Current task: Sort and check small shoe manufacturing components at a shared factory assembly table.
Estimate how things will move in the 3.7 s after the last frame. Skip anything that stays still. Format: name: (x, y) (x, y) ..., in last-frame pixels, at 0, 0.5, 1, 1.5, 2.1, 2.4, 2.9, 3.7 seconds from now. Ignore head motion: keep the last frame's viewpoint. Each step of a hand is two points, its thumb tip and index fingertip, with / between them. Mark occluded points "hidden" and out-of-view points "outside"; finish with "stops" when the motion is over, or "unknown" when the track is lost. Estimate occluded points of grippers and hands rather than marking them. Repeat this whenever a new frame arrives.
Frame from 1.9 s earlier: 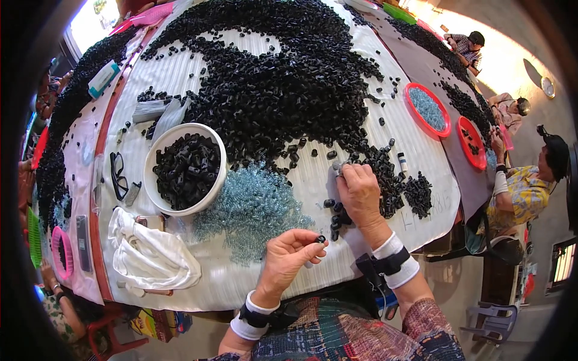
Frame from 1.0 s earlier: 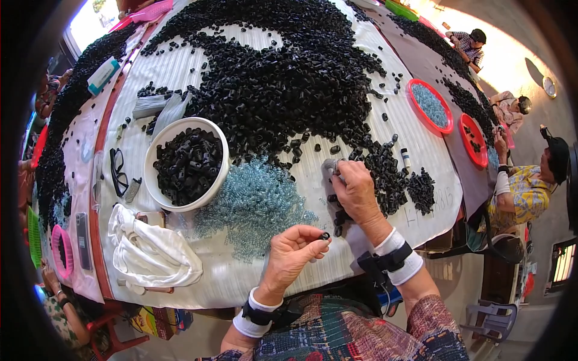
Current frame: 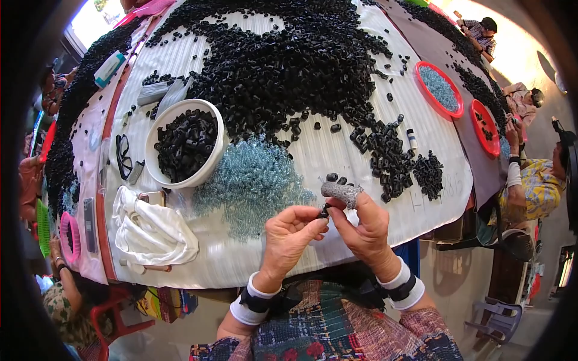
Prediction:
right hand: (333, 208)/(334, 190) (336, 213)/(335, 199) (334, 222)/(333, 214) (320, 230)/(325, 208) (319, 229)/(330, 217) (323, 224)/(335, 213) (318, 230)/(330, 223) (319, 225)/(332, 220)

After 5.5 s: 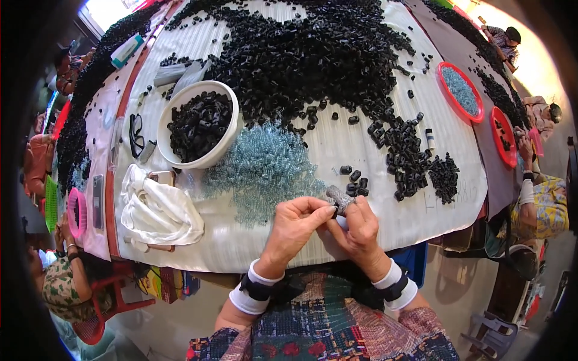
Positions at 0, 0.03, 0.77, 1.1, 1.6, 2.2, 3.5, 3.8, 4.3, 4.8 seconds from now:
right hand: (328, 219)/(341, 216) (328, 218)/(341, 216) (341, 217)/(339, 197) (341, 219)/(339, 205) (337, 212)/(337, 198) (344, 207)/(346, 193) (340, 206)/(344, 197) (337, 203)/(341, 195) (337, 208)/(336, 196) (339, 203)/(339, 193)

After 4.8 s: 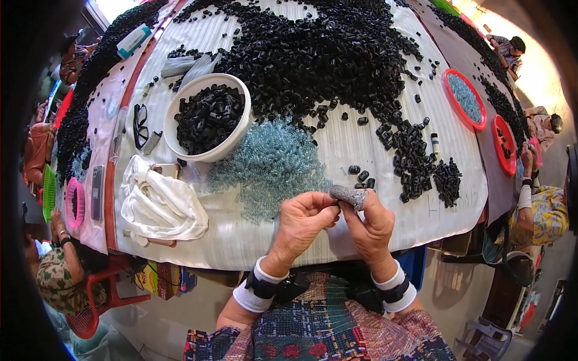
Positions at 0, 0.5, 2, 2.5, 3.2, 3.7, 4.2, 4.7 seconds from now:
small black plastic cord stopper: (337, 207) (338, 206) (337, 205) (336, 213) (343, 207) (342, 208) (350, 237) (351, 268)
left hand: (335, 207)/(335, 202) (335, 208)/(336, 201) (332, 206)/(333, 203) (331, 210)/(332, 207) (288, 169)/(303, 186) (325, 199)/(329, 197) (345, 236)/(347, 230) (351, 268)/(351, 265)
right hand: (345, 202)/(346, 191) (347, 206)/(348, 195) (330, 215)/(346, 209) (327, 217)/(345, 216) (331, 215)/(351, 210) (332, 216)/(347, 201) (340, 241)/(356, 233) (346, 271)/(362, 262)

